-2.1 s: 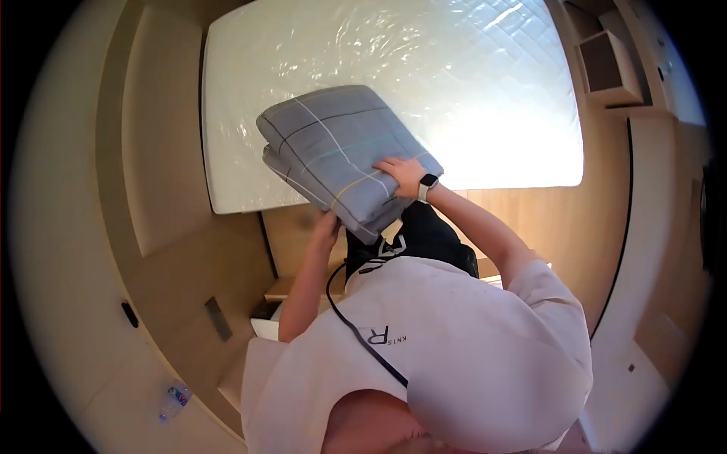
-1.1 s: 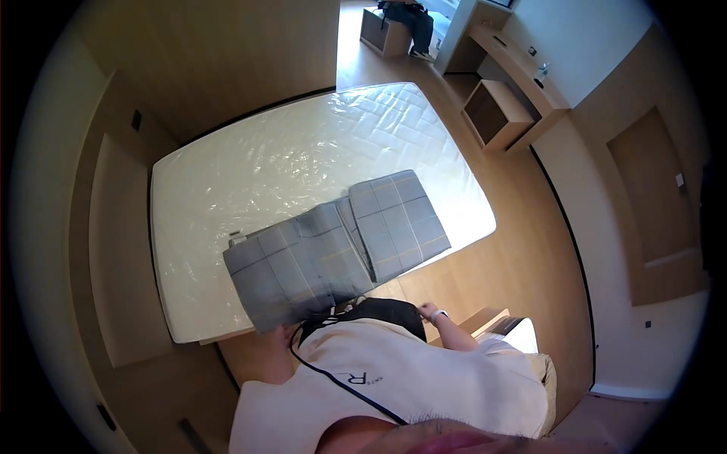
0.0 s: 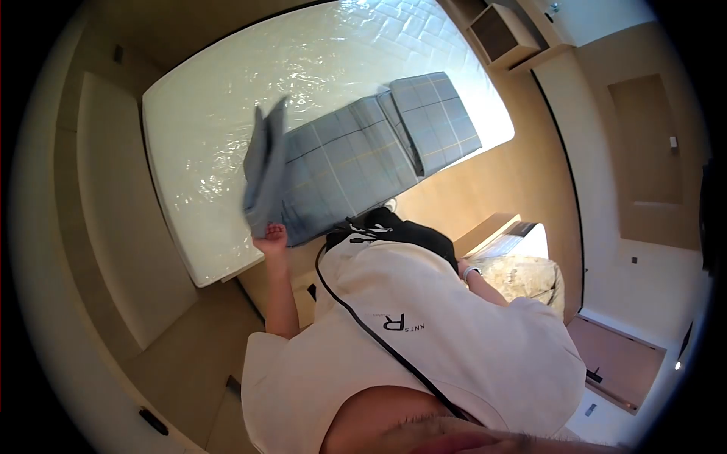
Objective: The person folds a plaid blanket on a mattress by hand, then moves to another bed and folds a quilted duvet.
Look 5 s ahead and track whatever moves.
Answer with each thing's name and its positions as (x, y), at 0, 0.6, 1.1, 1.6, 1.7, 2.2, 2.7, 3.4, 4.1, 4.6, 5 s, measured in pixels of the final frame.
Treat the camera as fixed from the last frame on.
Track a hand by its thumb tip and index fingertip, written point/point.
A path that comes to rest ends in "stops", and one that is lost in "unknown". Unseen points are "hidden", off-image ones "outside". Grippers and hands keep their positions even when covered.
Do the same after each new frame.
gray plaid blanket: (350, 159) (324, 171) (324, 171) (324, 171) (324, 171) (372, 154) (430, 121) (414, 128) (385, 139) (375, 152) (384, 168)
left hand: (253, 227)/(263, 221) (258, 276)/(261, 274) (290, 260)/(294, 259) (356, 250)/(357, 255) (368, 252)/(369, 257) (409, 259)/(411, 264) (402, 190)/(399, 196) (372, 162)/(364, 162) (296, 150)/(286, 128) (313, 177)/(307, 171) (375, 253)/(372, 246)
right hand: (446, 261)/(447, 263) (441, 196)/(441, 199) (442, 211)/(440, 213) (455, 186)/(452, 189) (457, 171)/(452, 175) (467, 136)/(458, 142) (538, 114)/(529, 106) (523, 250)/(518, 248) (531, 294)/(530, 300) (509, 178)/(510, 177) (450, 137)/(441, 122)

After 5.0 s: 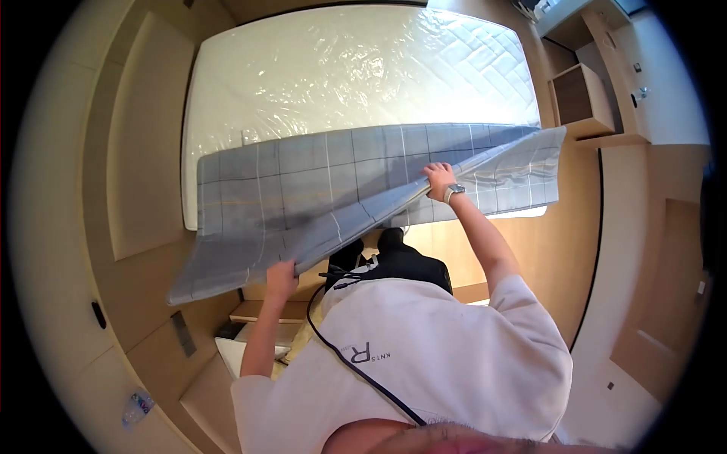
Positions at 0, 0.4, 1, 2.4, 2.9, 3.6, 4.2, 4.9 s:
gray plaid blanket: (352, 193) (371, 198) (399, 192) (363, 101) (362, 84) (362, 84) (315, 103) (316, 125)
left hand: (294, 272)/(294, 264) (274, 283)/(275, 276) (249, 254)/(253, 247) (205, 224)/(203, 217) (281, 252)/(280, 252) (302, 227)/(307, 231) (238, 180)/(242, 182) (240, 198)/(248, 200)
right hand: (430, 188)/(425, 169) (501, 194)/(498, 192) (538, 250)/(537, 241) (563, 188)/(562, 180) (478, 232)/(479, 234) (412, 192)/(408, 193) (387, 148)/(386, 152) (425, 206)/(423, 209)

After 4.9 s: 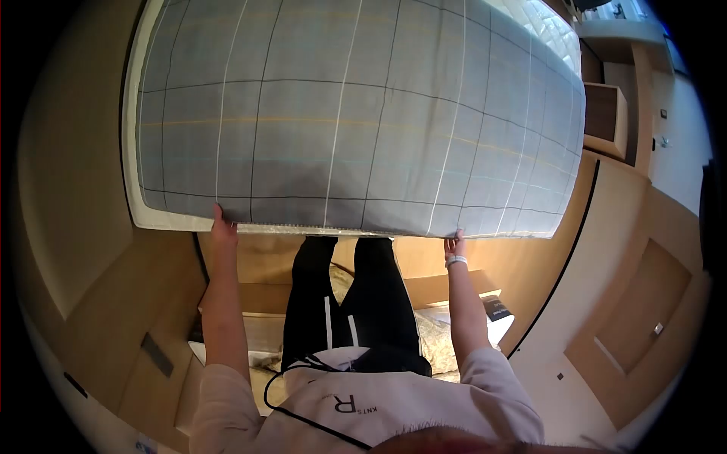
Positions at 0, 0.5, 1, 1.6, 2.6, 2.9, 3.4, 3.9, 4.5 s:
gray plaid blanket: (358, 113) (465, 140) (484, 168) (424, 73) (398, 85) (402, 99) (398, 144) (443, 214) (584, 301)
left hand: (209, 207)/(221, 204) (204, 248)/(209, 256) (199, 279)/(203, 285) (147, 10)/(144, 13) (254, 110)/(250, 110) (260, 147)/(250, 147) (207, 188)/(213, 183) (240, 240)/(202, 227) (539, 322)/(528, 299)
right hand: (464, 230)/(458, 231) (511, 233)/(500, 235) (521, 269)/(517, 273) (617, 115)/(616, 108) (490, 138)/(482, 137) (487, 158)/(484, 159) (451, 217)/(444, 220) (467, 271)/(464, 269) (583, 280)/(575, 251)

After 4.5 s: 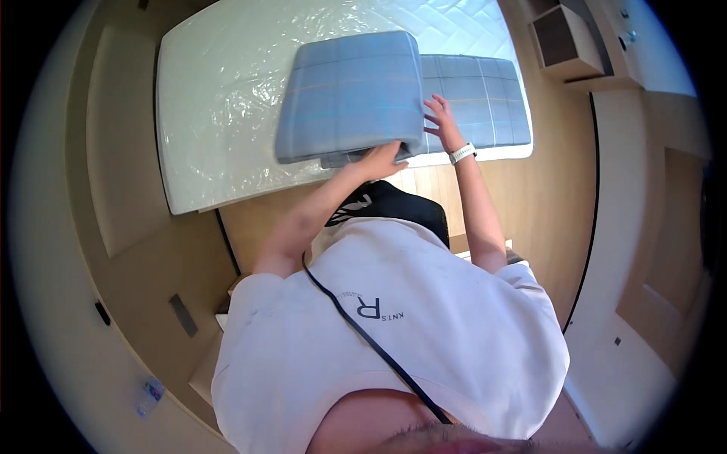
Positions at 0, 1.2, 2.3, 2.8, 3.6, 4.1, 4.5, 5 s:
gray plaid blanket: (392, 100) (435, 105) (433, 113) (446, 106) (438, 112) (412, 102) (375, 87) (378, 95)
left hand: (409, 156)/(396, 145) (431, 120)/(414, 111) (389, 147)/(377, 143) (365, 109)/(340, 109) (364, 96)/(347, 100) (341, 88)/(323, 91) (422, 82)/(423, 65) (382, 105)/(377, 89)
right hand: (433, 107)/(435, 99) (494, 160)/(490, 163) (507, 107)/(513, 109) (536, 93)/(539, 95) (525, 110)/(525, 117) (502, 108)/(503, 108) (434, 96)/(438, 95) (426, 99)/(440, 92)

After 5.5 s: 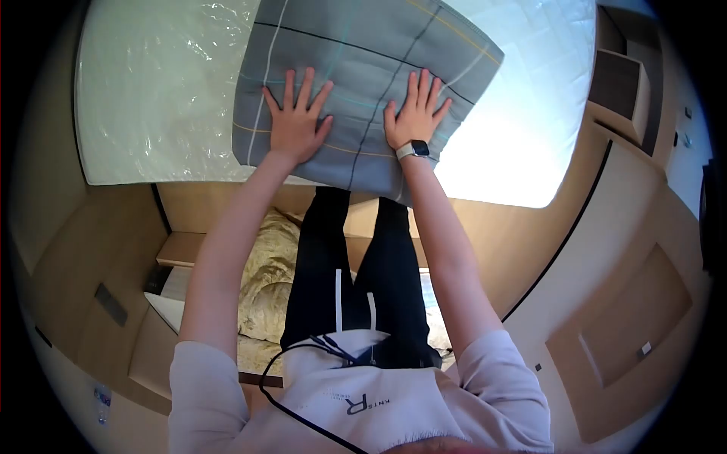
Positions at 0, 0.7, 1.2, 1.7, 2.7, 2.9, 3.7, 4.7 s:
gray plaid blanket: (361, 89) (361, 89) (361, 89) (361, 89) (361, 89) (361, 89) (361, 89) (392, 101)
left hand: (328, 113)/(330, 80) (383, 45)/(390, 6) (338, 43)/(317, 11) (268, 95)/(248, 96) (308, 201)/(305, 195) (321, 201)/(315, 196) (289, 204)/(288, 202) (279, 117)/(276, 122)
right hand: (393, 101)/(414, 72) (440, 71)/(468, 47) (456, 84)/(485, 60) (436, 254)/(433, 240) (512, 373)/(503, 356) (492, 371)/(484, 351) (513, 215)/(509, 203) (477, 147)/(485, 140)

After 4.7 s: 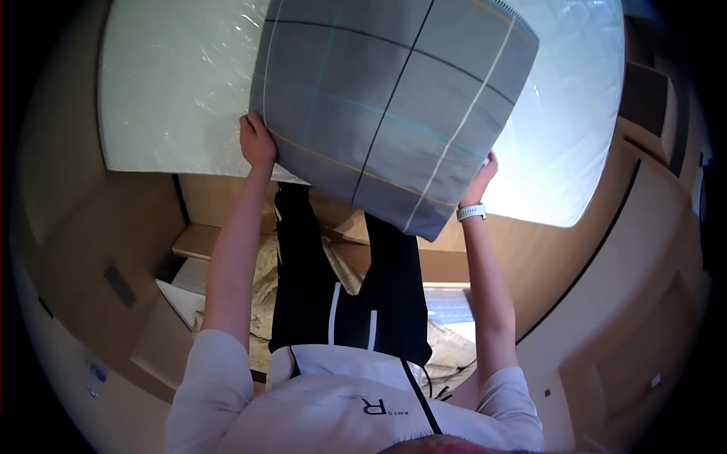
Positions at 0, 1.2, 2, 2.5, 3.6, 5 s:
gray plaid blanket: (384, 100) (264, 79) (309, 59) (199, 89) (206, 101) (394, 135)
left hand: (255, 114)/(256, 119) (242, 169)/(249, 165) (412, 174)/(415, 170) (40, 214)/(36, 206) (132, 266)/(131, 260) (114, 399)/(120, 389)
right hand: (475, 155)/(486, 148) (308, 152)/(308, 121) (498, 190)/(460, 177) (473, 253)/(466, 243) (459, 225)/(463, 212) (576, 178)/(569, 181)

